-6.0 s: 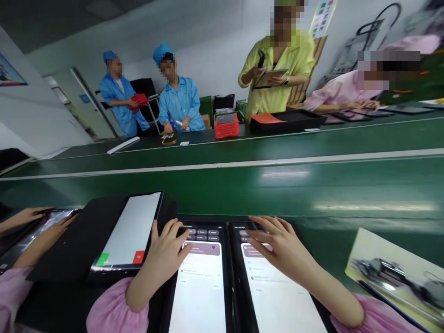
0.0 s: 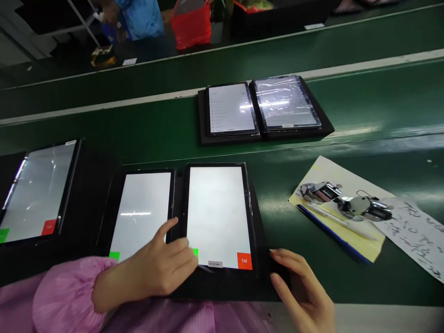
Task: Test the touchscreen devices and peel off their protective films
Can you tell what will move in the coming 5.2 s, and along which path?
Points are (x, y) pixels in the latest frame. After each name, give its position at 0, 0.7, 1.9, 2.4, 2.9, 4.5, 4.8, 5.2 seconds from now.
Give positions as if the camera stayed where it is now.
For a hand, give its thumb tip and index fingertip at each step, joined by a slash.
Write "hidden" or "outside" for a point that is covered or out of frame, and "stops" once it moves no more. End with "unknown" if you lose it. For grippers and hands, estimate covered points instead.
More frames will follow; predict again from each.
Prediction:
black tray with two tablets: (182, 222) (181, 223) (190, 217) stops
clear protective film: (218, 216) (219, 183) hidden hidden (218, 286) (232, 209) stops
left hand: (191, 253)/(190, 260) (191, 154)/(189, 157) unknown
right hand: (275, 271)/(273, 261) (257, 269)/(274, 270) unknown

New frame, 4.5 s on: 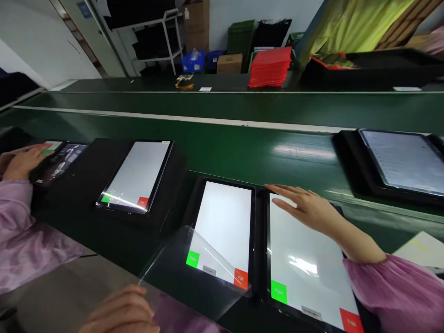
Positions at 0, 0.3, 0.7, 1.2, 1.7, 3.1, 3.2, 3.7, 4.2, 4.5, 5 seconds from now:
clear protective film: hidden hidden (226, 223) (233, 172) (229, 182) (235, 175) (236, 174) (221, 205) (217, 237) stops
right hand: (272, 201)/(264, 189) (303, 199)/(296, 196) (235, 283)/(221, 281) (251, 175)/(253, 178) (249, 182)/(250, 184) (251, 179)/(254, 181) (251, 180)/(253, 182) (248, 217)/(244, 215) (280, 325)/(258, 297) outside/(289, 316) (312, 300)/(299, 274)

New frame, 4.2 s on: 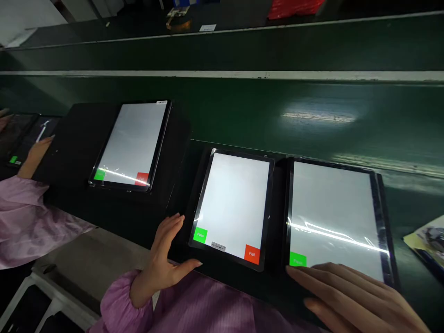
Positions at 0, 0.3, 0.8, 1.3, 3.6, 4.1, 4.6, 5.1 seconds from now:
left hand: (196, 253)/(182, 221) (192, 258)/(194, 242) (208, 246)/(203, 215) (206, 247)/(182, 206) (194, 203)/(190, 184) (195, 235)/(188, 209) (202, 214)/(209, 197) (222, 183)/(223, 175)
right hand: (307, 296)/(282, 270) (334, 313)/(313, 284) (341, 271)/(327, 246) (391, 168)/(351, 166) (411, 269)/(391, 251) unknown

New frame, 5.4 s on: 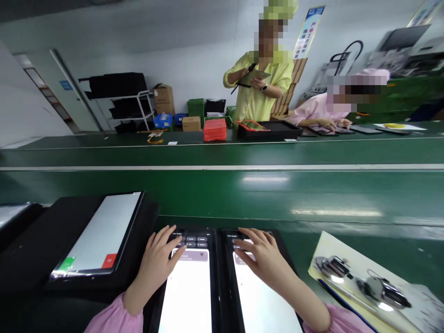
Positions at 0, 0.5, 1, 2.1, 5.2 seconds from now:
left hand: (182, 245)/(182, 237) (180, 245)/(183, 237) (173, 248)/(171, 234) (206, 273)/(210, 256) unknown
right hand: (239, 246)/(234, 244) (239, 242)/(234, 243) (281, 245)/(280, 229) (278, 249)/(283, 233) (373, 290)/(374, 268)

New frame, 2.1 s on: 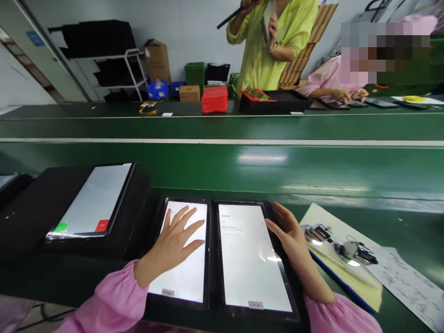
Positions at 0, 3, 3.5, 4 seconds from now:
black tray with one tablet: (73, 205) hidden (200, 260) (205, 265)
right hand: (268, 218)/(274, 204) (350, 251)/(356, 233) (255, 186)/(248, 194) (265, 185)/(250, 193)

